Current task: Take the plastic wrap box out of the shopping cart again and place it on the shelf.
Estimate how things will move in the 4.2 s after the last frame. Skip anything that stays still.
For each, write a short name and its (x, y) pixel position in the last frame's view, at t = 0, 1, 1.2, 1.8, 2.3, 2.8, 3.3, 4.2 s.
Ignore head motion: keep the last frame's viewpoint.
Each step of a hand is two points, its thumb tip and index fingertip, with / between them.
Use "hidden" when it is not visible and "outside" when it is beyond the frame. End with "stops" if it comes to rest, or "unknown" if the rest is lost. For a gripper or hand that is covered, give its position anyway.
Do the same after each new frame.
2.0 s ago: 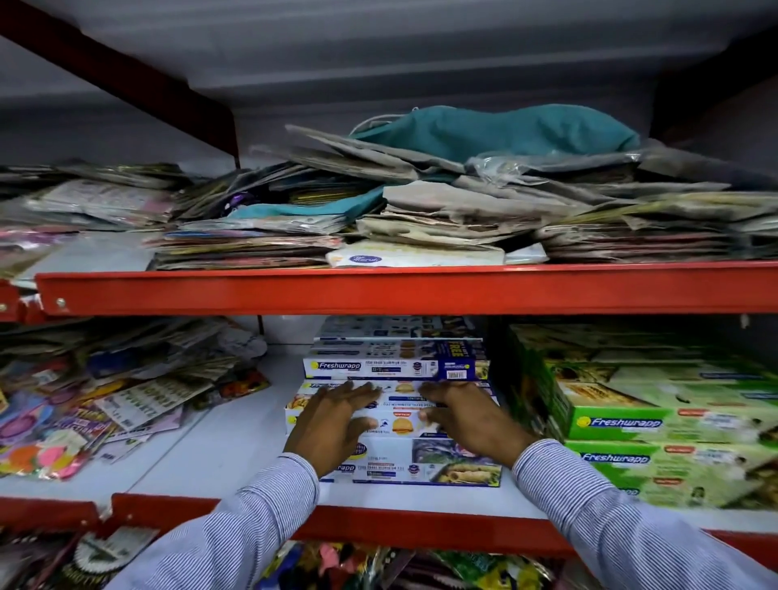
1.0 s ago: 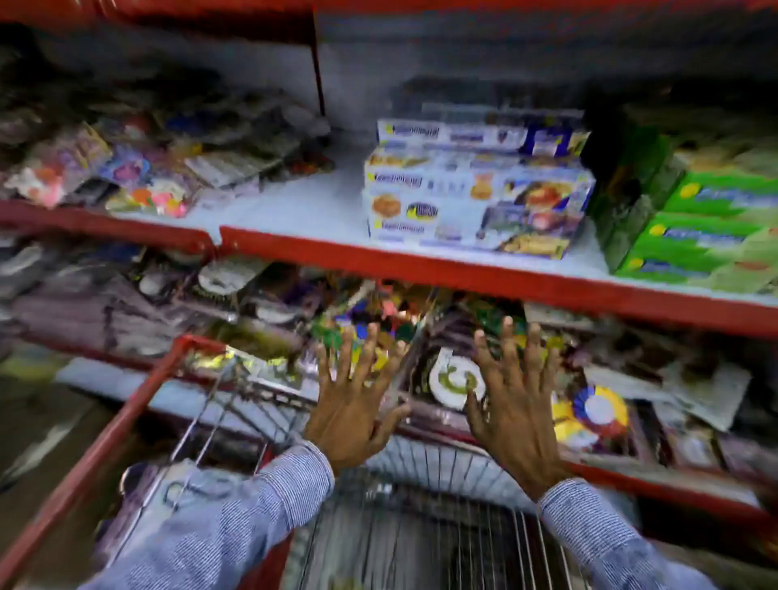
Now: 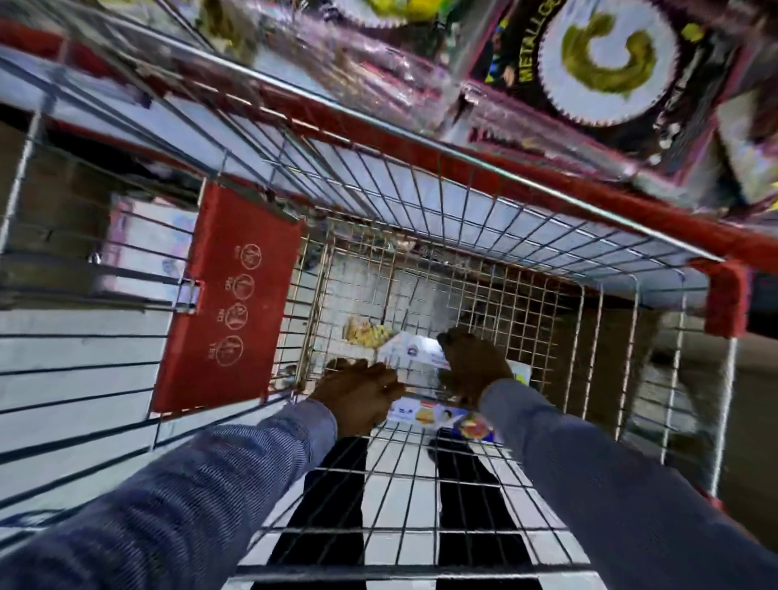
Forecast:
left hand: (367, 421)/(385, 399) (593, 258)/outside unknown

